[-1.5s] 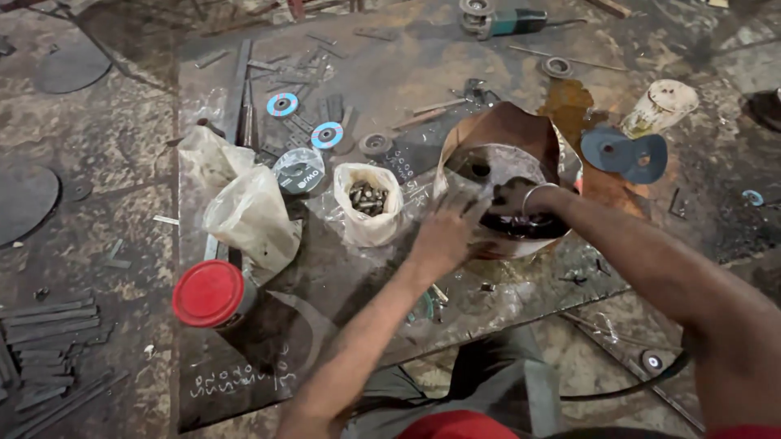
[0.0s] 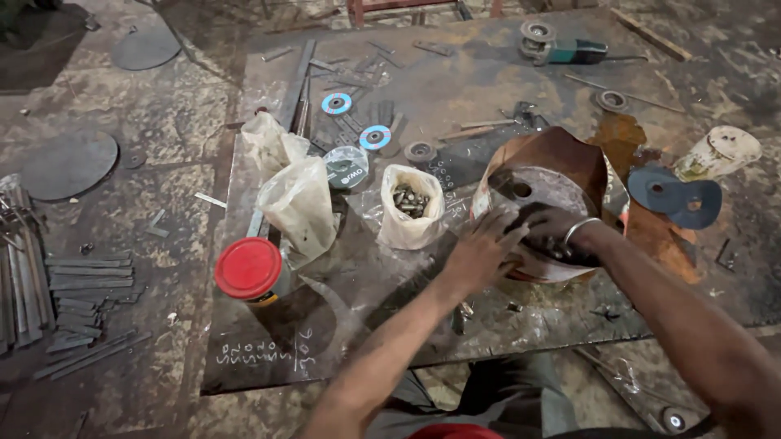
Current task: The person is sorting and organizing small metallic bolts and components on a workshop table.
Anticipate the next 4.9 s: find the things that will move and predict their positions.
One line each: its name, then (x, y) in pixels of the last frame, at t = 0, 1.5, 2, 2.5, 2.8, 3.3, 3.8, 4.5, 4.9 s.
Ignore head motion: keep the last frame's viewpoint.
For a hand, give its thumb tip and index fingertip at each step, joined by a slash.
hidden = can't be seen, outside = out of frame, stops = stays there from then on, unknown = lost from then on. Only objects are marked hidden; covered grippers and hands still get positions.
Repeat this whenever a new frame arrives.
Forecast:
left hand: (508, 260)/(521, 228) (385, 170)/(379, 167) (446, 204)/(428, 189) (509, 213)/(487, 209) (516, 216)/(490, 206) (512, 225)/(496, 213) (515, 219)/(496, 213) (397, 186)/(372, 178) (404, 199)/(389, 203)
right hand: (532, 235)/(523, 230) (407, 175)/(401, 172) (524, 180)/(520, 168) (495, 218)/(499, 212) (499, 227)/(496, 223) (505, 234)/(502, 230) (533, 186)/(533, 196) (424, 146)/(418, 156) (435, 188)/(453, 185)

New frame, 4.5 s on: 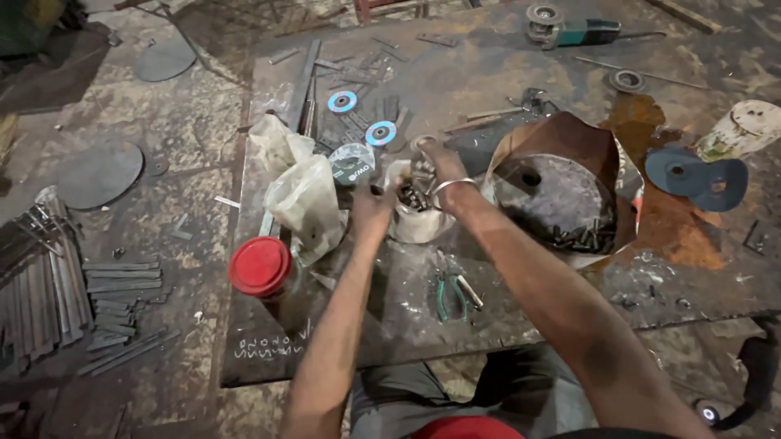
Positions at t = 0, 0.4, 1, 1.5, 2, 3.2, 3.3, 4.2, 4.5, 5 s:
left hand: (398, 180)/(375, 173) (406, 193)/(392, 197) (391, 203)/(391, 188) (399, 196)/(383, 201) (396, 193)/(390, 189) (380, 171)/(364, 177) (386, 170)/(362, 170) (387, 184)/(387, 180) (388, 186)/(385, 184) (384, 193)/(381, 182)
right hand: (425, 140)/(420, 150) (438, 182)/(457, 178) (441, 178)/(451, 181) (438, 213)/(451, 216) (436, 217)/(438, 200) (449, 180)/(462, 157) (437, 195)/(474, 137) (428, 184)/(426, 176) (432, 188)/(428, 182) (429, 187)/(415, 178)

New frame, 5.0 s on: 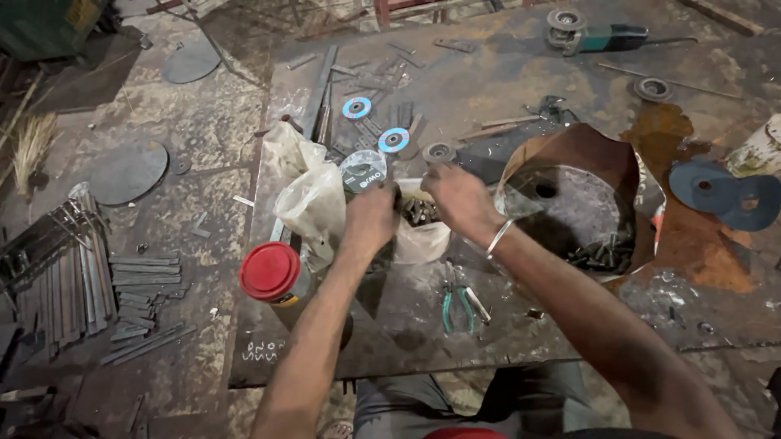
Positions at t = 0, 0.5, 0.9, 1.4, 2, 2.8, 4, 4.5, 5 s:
cut-open rusty metal drum: (576, 205) (576, 205) (576, 205) (576, 205) (576, 205) (576, 205) (587, 241) (582, 213) (571, 207)
left hand: (394, 204)/(391, 192) (401, 214)/(397, 199) (397, 207)/(388, 193) (420, 259)/(409, 226) (380, 219)/(371, 202) (481, 259)/(472, 236) (501, 265)/(504, 254) (508, 251)/(493, 231) (511, 251)/(483, 229)
right hand: (438, 199)/(424, 190) (428, 226)/(408, 209) (431, 220)/(422, 214) (448, 227)/(450, 226) (465, 180)/(453, 169) (560, 226)/(569, 214) (551, 248)/(562, 251) (526, 266)/(529, 264) (543, 276)/(569, 246)

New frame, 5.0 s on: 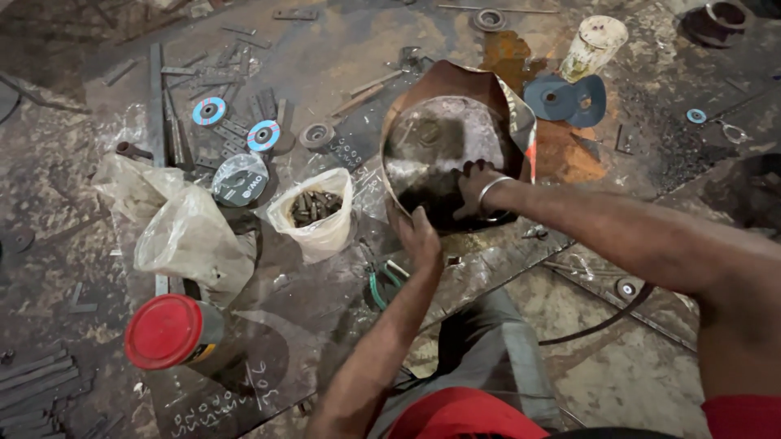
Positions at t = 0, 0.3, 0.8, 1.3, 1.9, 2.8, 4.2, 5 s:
white plastic bag of bolts: (315, 215) (315, 215) (315, 215) (315, 215) (315, 215) (320, 222) (327, 196) (327, 196)
left hand: (420, 209)/(389, 197) (420, 208)/(388, 196) (416, 206)/(388, 197) (419, 192)/(387, 191) (342, 225)/(330, 210) (290, 173)/(284, 168) (428, 168)/(424, 172) (430, 175)/(433, 182)
right hand: (458, 220)/(470, 184) (457, 219)/(465, 184) (449, 219)/(455, 207) (441, 191)/(437, 185) (435, 162)/(431, 158) (304, 211)/(309, 207) (418, 176)/(417, 171) (426, 181)/(427, 183)

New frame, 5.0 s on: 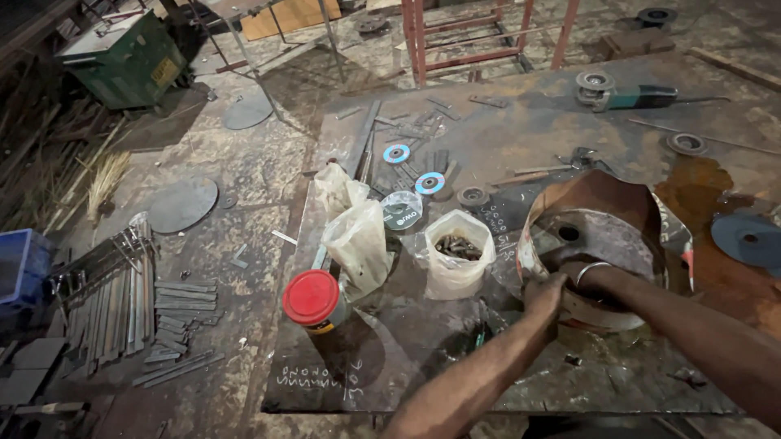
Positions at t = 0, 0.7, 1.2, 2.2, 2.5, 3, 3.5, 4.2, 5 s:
left hand: (562, 274)/(562, 282) (562, 276)/(562, 285) (562, 273)/(558, 280) (460, 286)/(449, 248) (443, 287)/(446, 278) (439, 293)/(434, 293) (460, 285)/(454, 263) (581, 285)/(576, 291) (580, 303)/(570, 305)
right hand: (552, 280)/(552, 282) (566, 284)/(572, 291) (561, 280)/(564, 287) (575, 249)/(560, 231) (480, 243)/(475, 232) (455, 247)/(444, 240) (520, 214)/(520, 215) (595, 299)/(622, 295) (599, 311)/(627, 309)

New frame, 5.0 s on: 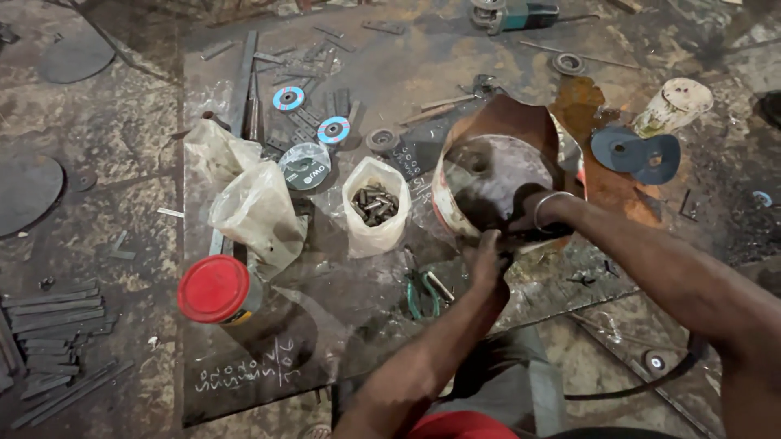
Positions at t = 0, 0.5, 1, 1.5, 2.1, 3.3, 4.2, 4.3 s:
left hand: (495, 231)/(486, 233) (496, 227)/(482, 227) (492, 223)/(491, 232) (460, 275)/(454, 255) (357, 249)/(361, 233) (431, 263)/(427, 248) (482, 252)/(456, 237) (483, 259)/(447, 239)
right hand: (511, 232)/(532, 224) (517, 232)/(520, 230) (511, 233)/(505, 229) (508, 225)/(500, 222) (407, 186)/(396, 179) (494, 203)/(494, 194) (476, 204)/(478, 197) (466, 193)/(465, 187)

